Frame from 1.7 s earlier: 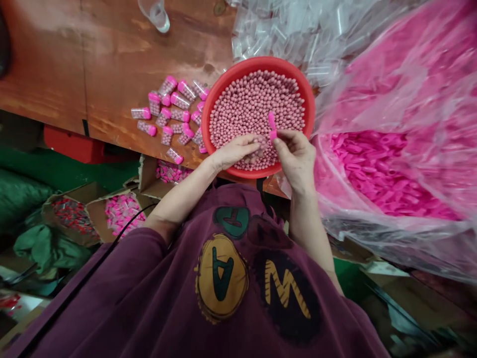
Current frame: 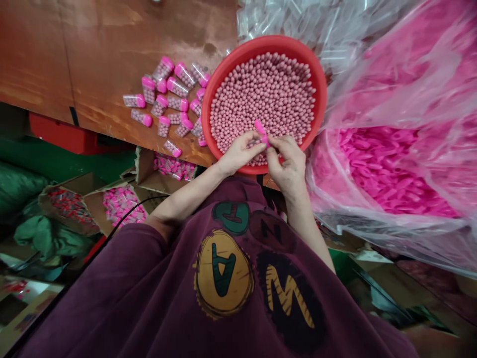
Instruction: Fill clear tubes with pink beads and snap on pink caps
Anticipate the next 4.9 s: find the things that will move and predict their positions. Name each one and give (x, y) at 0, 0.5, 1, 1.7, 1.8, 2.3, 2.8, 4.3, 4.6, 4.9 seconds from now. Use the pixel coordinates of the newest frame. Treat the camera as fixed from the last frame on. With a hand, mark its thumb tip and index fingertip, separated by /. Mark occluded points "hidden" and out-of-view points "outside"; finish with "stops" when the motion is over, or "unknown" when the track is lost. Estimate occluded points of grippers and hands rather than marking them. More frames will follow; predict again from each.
clear plastic tube: (259, 142) (255, 146) (263, 146) (252, 151) (236, 148) (181, 137) hidden (176, 138) stops
pink flip cap: (262, 132) (264, 140) (267, 139) (250, 143) (246, 145) (185, 140) hidden (178, 147) stops
right hand: (267, 144)/(261, 141) (259, 149)/(262, 125) (249, 155)/(259, 130) (242, 157)/(248, 137) (241, 156)/(244, 140) (254, 143)/(253, 133) (251, 150)/(247, 145) (348, 141)/(336, 142) (345, 126)/(341, 135) (370, 142)/(349, 148)

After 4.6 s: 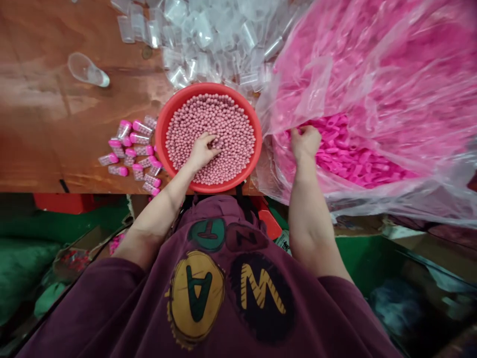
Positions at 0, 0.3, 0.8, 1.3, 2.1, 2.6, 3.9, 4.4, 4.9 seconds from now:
clear plastic tube: (216, 144) (214, 143) (218, 152) (210, 157) (215, 158) (214, 165) hidden hidden hidden
pink flip cap: hidden (304, 135) (217, 138) (207, 150) (209, 147) (218, 158) hidden hidden hidden
left hand: (217, 150)/(220, 141) (215, 149)/(220, 140) (210, 154)/(219, 154) (210, 153)/(215, 156) (217, 155)/(217, 153) (216, 159)/(215, 166) (175, 103)/(179, 100) (201, 77)/(202, 71) unknown
right hand: (293, 124)/(293, 133) (306, 135)/(298, 144) (211, 150)/(214, 140) (211, 156)/(208, 151) (217, 165)/(208, 154) (211, 166)/(213, 150) (229, 165)/(226, 164) (229, 167)/(226, 166) (226, 164)/(225, 164)

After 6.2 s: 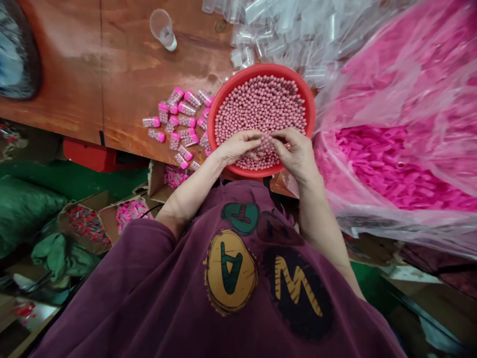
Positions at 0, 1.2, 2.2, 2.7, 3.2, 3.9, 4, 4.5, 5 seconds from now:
clear plastic tube: (265, 142) (276, 152) (266, 143) (267, 146) (272, 148) (264, 149) (262, 157) (267, 150) (274, 150)
pink flip cap: hidden (377, 135) (273, 131) (275, 134) (283, 135) (270, 136) (269, 145) (270, 141) (275, 140)
left hand: (268, 141)/(268, 138) (281, 147)/(278, 144) (273, 140)/(272, 136) (274, 145)/(273, 140) (275, 145)/(275, 140) (274, 146)/(273, 141) (275, 151)/(272, 149) (266, 140)/(269, 140) (273, 136)/(278, 140)
right hand: (269, 139)/(268, 138) (386, 124)/(371, 133) (280, 139)/(274, 138) (280, 145)/(274, 142) (286, 147)/(277, 139) (274, 156)/(265, 149) (275, 153)/(266, 152) (250, 169)/(265, 134) (256, 159)/(267, 132)

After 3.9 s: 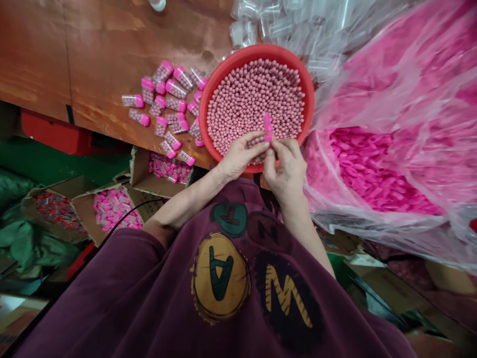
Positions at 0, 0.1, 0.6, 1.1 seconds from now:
clear plastic tube: (259, 142) (257, 151) (262, 144) (269, 144)
pink flip cap: (268, 128) (265, 139) (267, 134) (272, 133)
left hand: (271, 140)/(269, 134) (271, 146)/(268, 143) (262, 133)/(266, 133) (270, 128)/(275, 134)
right hand: (270, 151)/(261, 143) (271, 148)/(262, 146) (243, 163)/(262, 126) (250, 152)/(264, 124)

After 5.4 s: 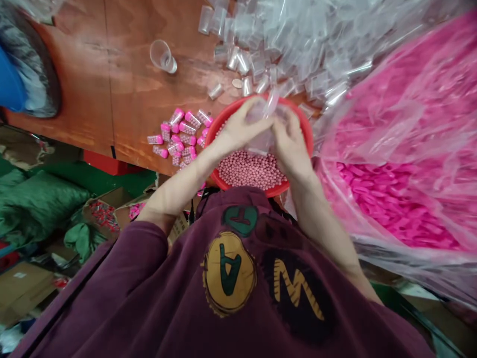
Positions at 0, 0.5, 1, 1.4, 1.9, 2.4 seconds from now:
bunch of clear plastic tubes: (262, 124) (248, 160) (240, 168) stops
clear plastic tube: hidden (268, 170) (273, 168) (264, 167) (249, 128) (262, 137)
left hand: (270, 116)/(269, 100) (242, 173)/(246, 157) (271, 175)/(276, 164) (261, 174)/(264, 168) (244, 138)/(252, 134) (264, 143)/(262, 140)

